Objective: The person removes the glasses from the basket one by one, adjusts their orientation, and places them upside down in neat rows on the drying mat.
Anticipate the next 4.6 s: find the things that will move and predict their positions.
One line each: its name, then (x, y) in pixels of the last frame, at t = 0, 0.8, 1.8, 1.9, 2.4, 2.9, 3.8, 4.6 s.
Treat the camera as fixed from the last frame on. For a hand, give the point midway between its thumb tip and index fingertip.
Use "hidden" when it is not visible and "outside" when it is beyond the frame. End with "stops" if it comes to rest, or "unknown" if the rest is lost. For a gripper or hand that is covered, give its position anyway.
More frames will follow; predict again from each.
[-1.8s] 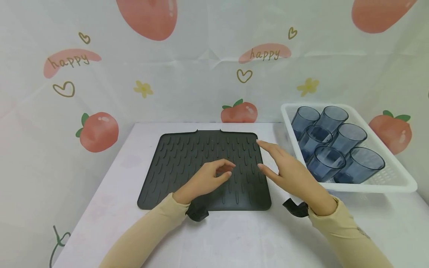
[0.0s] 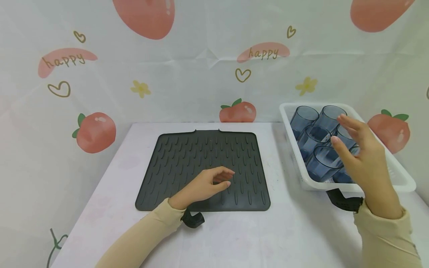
right hand: (337, 126) (352, 136) (368, 146) (369, 147) (369, 150) (366, 151) (364, 152) (364, 155)

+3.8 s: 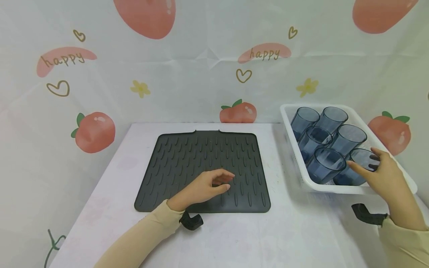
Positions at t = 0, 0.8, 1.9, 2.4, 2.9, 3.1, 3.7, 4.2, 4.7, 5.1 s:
translucent blue drinking glass: (357, 167) (357, 168) (361, 167) (368, 162) (373, 158) (377, 156) (385, 154) (390, 148) (386, 144) (376, 142)
right hand: (365, 154) (364, 156) (370, 156) (375, 152) (382, 149) (387, 146) (400, 145) (412, 140) (409, 136) (397, 135)

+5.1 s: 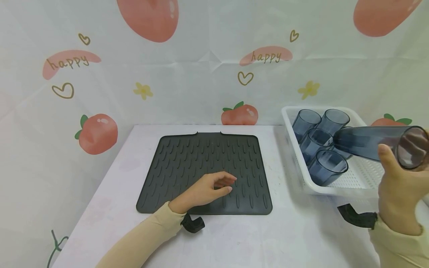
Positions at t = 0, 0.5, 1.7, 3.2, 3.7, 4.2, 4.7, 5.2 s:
translucent blue drinking glass: (377, 144) (361, 144) (306, 156) (264, 174) (262, 174) (258, 173) (255, 172) (250, 172)
left hand: (232, 186) (233, 186) (235, 186) (251, 180) (249, 180) (245, 180) (241, 177) (236, 170)
right hand: (399, 137) (382, 137) (323, 149) (276, 166) (275, 165) (272, 165) (271, 167) (266, 172)

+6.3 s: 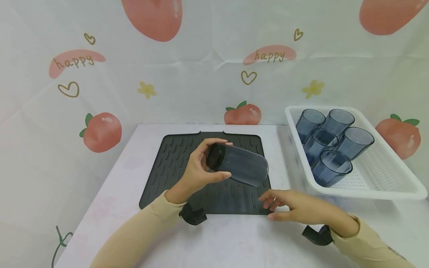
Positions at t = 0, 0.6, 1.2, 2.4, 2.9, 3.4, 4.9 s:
translucent blue drinking glass: (238, 164) (234, 159) (225, 153) (196, 142) (188, 137) (180, 132) (180, 135)
left hand: (227, 157) (222, 153) (214, 147) (186, 135) (180, 129) (174, 124) (175, 125)
right hand: (263, 211) (259, 216) (257, 216) (256, 218) stops

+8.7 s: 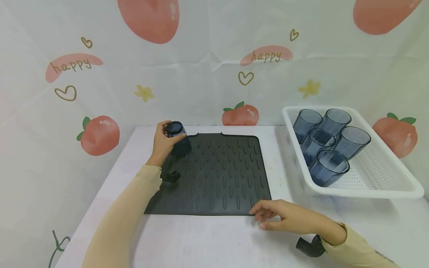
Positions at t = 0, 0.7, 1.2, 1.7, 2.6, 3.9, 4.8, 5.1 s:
left hand: (174, 127) (172, 123) (176, 120) (195, 132) (229, 168) (240, 209) (240, 214) (240, 214)
right hand: (254, 223) (253, 225) (253, 224) (254, 224) (253, 223) (253, 223) (264, 202) (279, 184)

